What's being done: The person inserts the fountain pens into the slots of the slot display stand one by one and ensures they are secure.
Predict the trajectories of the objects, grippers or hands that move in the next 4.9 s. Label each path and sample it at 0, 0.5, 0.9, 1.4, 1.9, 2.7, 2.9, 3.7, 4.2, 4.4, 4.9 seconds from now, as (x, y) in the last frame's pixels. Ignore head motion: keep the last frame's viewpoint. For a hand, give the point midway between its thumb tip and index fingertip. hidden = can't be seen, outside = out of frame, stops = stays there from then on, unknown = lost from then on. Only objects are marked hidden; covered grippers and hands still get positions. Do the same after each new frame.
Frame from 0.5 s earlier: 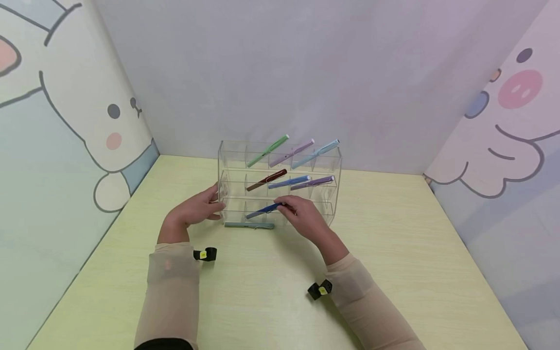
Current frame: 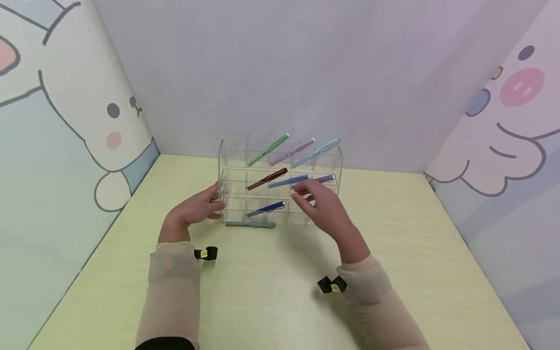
gray-green fountain pen: (250, 225) (250, 225) (261, 227) (273, 236) (290, 229) (267, 243) (267, 243) (289, 236) (301, 230) (293, 234) (304, 201)
right hand: (290, 197) (268, 239) (275, 242) (290, 241) (299, 226) (289, 243) (284, 250) (301, 232) (304, 221) (302, 224) (315, 200)

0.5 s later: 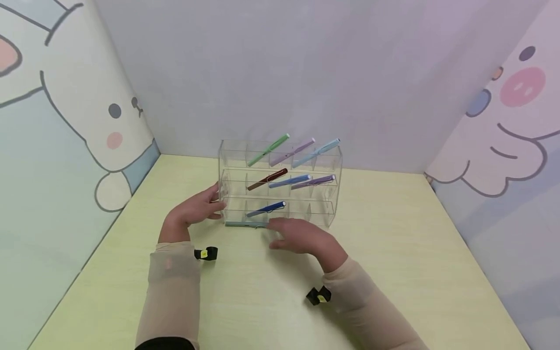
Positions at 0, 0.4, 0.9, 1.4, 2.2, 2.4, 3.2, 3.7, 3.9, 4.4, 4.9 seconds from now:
gray-green fountain pen: (250, 225) (261, 228) (273, 236) (290, 229) (267, 244) (267, 244) (289, 236) (301, 230) (293, 234) (304, 201) (292, 209)
right hand: (268, 239) (275, 242) (290, 241) (299, 226) (289, 243) (284, 250) (301, 232) (304, 221) (302, 224) (315, 200) (305, 208)

